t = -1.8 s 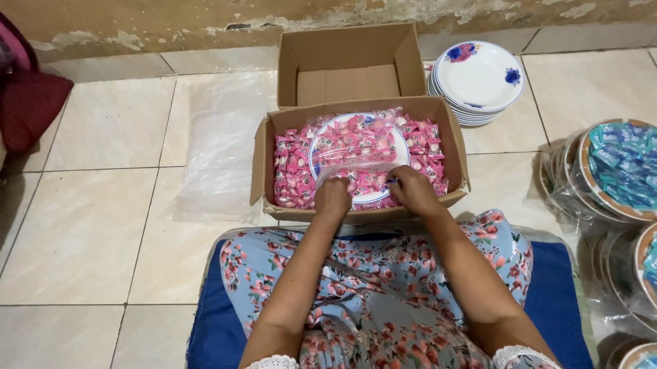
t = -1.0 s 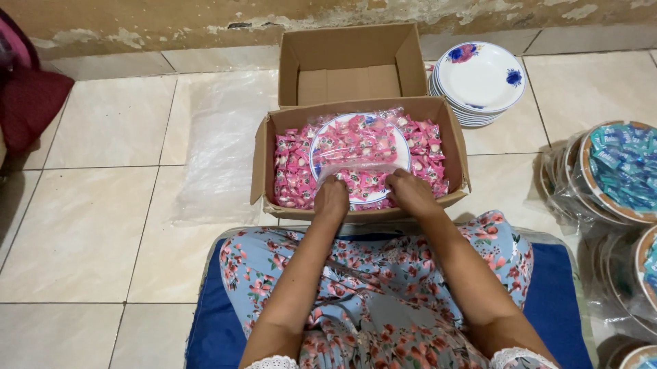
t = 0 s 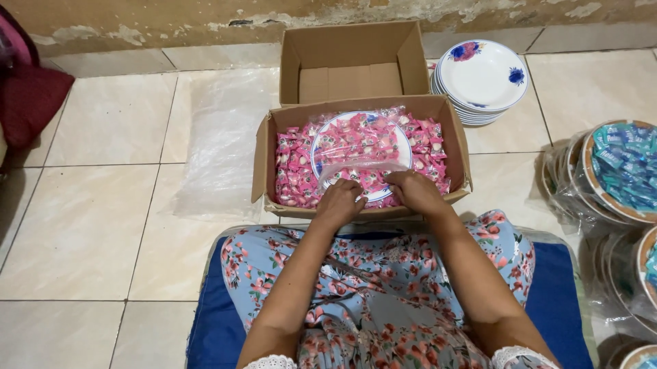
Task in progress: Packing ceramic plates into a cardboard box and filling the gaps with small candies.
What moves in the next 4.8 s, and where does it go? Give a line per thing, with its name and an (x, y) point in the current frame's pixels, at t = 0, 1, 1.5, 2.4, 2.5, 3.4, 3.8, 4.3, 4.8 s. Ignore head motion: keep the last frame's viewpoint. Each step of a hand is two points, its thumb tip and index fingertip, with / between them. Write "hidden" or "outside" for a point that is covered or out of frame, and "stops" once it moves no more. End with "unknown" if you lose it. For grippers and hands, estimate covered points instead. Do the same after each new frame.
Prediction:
left hand: (364, 199)/(362, 193) (312, 208)/(312, 200) (297, 185)/(294, 175) (351, 180)/(355, 171) (354, 182)/(356, 177) (370, 201)/(355, 182) (362, 199)/(360, 183) (315, 205)/(314, 203) (297, 186)/(301, 181)
right hand: (395, 188)/(388, 182) (418, 205)/(412, 192) (426, 185)/(425, 172) (389, 180)/(387, 173) (386, 182)/(384, 174) (380, 202)/(374, 182) (395, 183)/(389, 169) (418, 206)/(412, 196) (430, 180)/(427, 166)

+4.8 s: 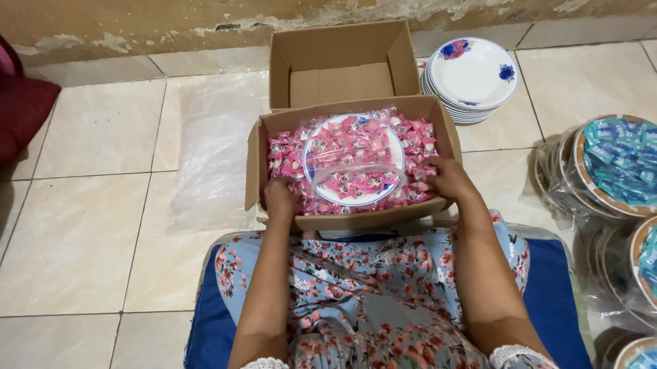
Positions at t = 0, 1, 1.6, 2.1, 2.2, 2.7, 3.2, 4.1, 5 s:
left hand: (289, 189)/(293, 184) (292, 181)/(283, 169) (353, 192)/(359, 188) (337, 192)/(342, 181) (334, 191)/(339, 177) (354, 204)/(349, 182) (355, 192)/(348, 175) (314, 201)/(305, 190) (288, 187)/(292, 175)
right hand: (423, 179)/(419, 165) (411, 165)/(414, 157) (375, 188)/(378, 178) (400, 186)/(387, 163) (394, 189)/(391, 164) (380, 198)/(375, 184) (355, 197)/(360, 174) (406, 198)/(406, 181) (428, 164)/(427, 154)

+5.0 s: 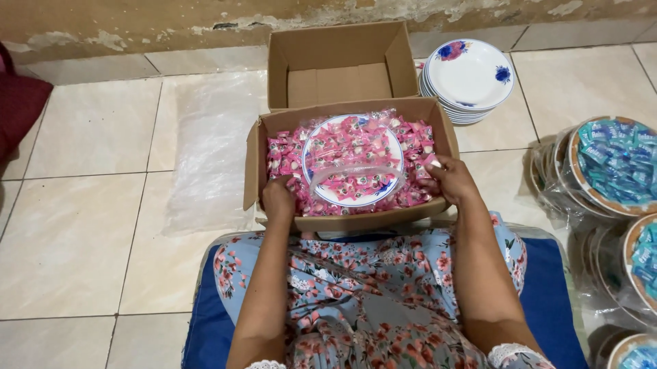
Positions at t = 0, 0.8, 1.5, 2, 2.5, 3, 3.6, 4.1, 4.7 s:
pink wrapped candy: (430, 163) (433, 157) (414, 172) (405, 177) (384, 182) hidden hidden hidden hidden
left hand: (287, 190)/(292, 178) (289, 180)/(282, 170) (341, 189)/(339, 179) (340, 192)/(341, 184) (349, 200)/(352, 188) (370, 222)/(371, 204) (299, 165)/(299, 160) (301, 203)/(303, 195) (292, 182)/(282, 168)
right hand: (428, 167)/(426, 156) (431, 166)/(428, 155) (408, 179)/(410, 171) (394, 182)/(395, 170) (378, 188)/(377, 176) (382, 193)/(375, 187) (422, 165)/(415, 160) (416, 180)/(409, 174) (416, 169)/(407, 162)

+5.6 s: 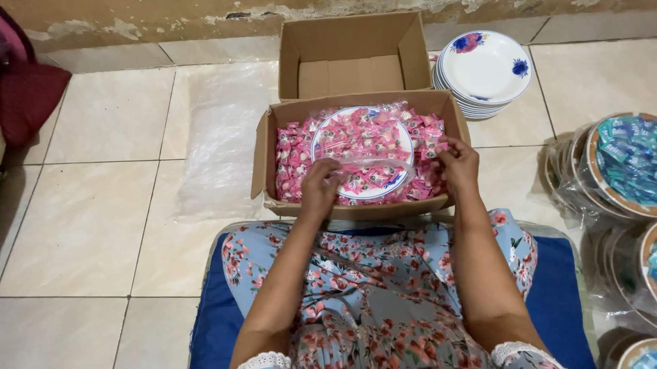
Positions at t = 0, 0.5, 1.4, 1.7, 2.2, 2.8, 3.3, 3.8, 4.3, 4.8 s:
pink wrapped candy: hidden hidden hidden hidden hidden (445, 161) (445, 154) (413, 168) (398, 172) (380, 177)
pink wrapped candy: hidden hidden hidden hidden hidden hidden hidden hidden (311, 177) (344, 178)
left hand: (341, 177)/(344, 170) (356, 184)/(357, 179) (371, 195)/(368, 166) (368, 195)/(366, 167) (320, 206)/(313, 198) (308, 189)/(305, 179) (319, 200)/(314, 196) (306, 204)/(309, 198) (306, 182)/(310, 176) (343, 183)/(346, 178)
right hand: (438, 148)/(441, 139) (383, 174)/(386, 163) (376, 192)/(372, 165) (385, 188)/(377, 166) (413, 197)/(413, 189) (438, 168)/(437, 160) (444, 159)/(443, 154) (420, 167)/(420, 163) (409, 171)/(409, 168) (380, 180)/(382, 175)

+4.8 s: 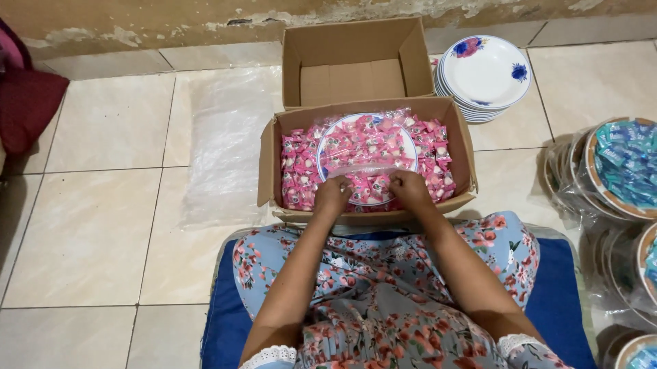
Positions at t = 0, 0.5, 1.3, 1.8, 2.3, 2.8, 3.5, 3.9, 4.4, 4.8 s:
white floral ceramic plate with pink candies: (366, 159) (366, 159) (366, 159) (366, 159) (368, 158) (373, 172) (371, 177) stops
clear plastic bag: (366, 145) (366, 145) (368, 146) (368, 151) (370, 151) (374, 165) (373, 177) (373, 181) (373, 185) (373, 188)
left hand: (350, 191)/(352, 185) (352, 185)/(350, 178) (332, 192)/(337, 176) (327, 203)/(332, 197) (325, 183)/(324, 175) (339, 194)/(333, 188) (328, 218)/(326, 211) (327, 222)/(325, 208) (335, 237)/(335, 227) (314, 232)/(316, 227)
right hand: (386, 186)/(387, 181) (386, 189)/(383, 182) (375, 187)/(369, 179) (417, 191)/(411, 183) (423, 170)/(425, 168) (426, 186)/(426, 180) (432, 206)/(435, 202) (435, 215)/(440, 204) (425, 237)/(427, 226) (450, 239)/(448, 230)

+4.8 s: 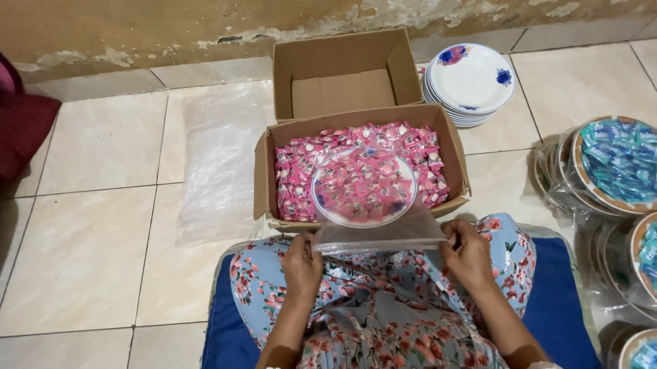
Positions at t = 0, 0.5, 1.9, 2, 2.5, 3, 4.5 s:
white floral ceramic plate with pink candies: (364, 187) (364, 187) (364, 187) (364, 187) (364, 187) (364, 187) (386, 198)
clear plastic bag: (369, 197) (367, 199) (373, 216) (373, 217) (374, 222) (374, 222) (385, 201)
left hand: (312, 243)/(313, 238) (337, 258)/(335, 252) (316, 277)/(315, 289) (323, 271)/(317, 289) (319, 297)/(328, 291) (333, 316)/(339, 302) (327, 177)/(334, 193)
right hand: (446, 244)/(444, 235) (423, 252)/(423, 246) (454, 260)/(453, 254) (456, 259)/(454, 257) (461, 271)/(451, 261) (450, 295)/(438, 293) (454, 216)/(434, 213)

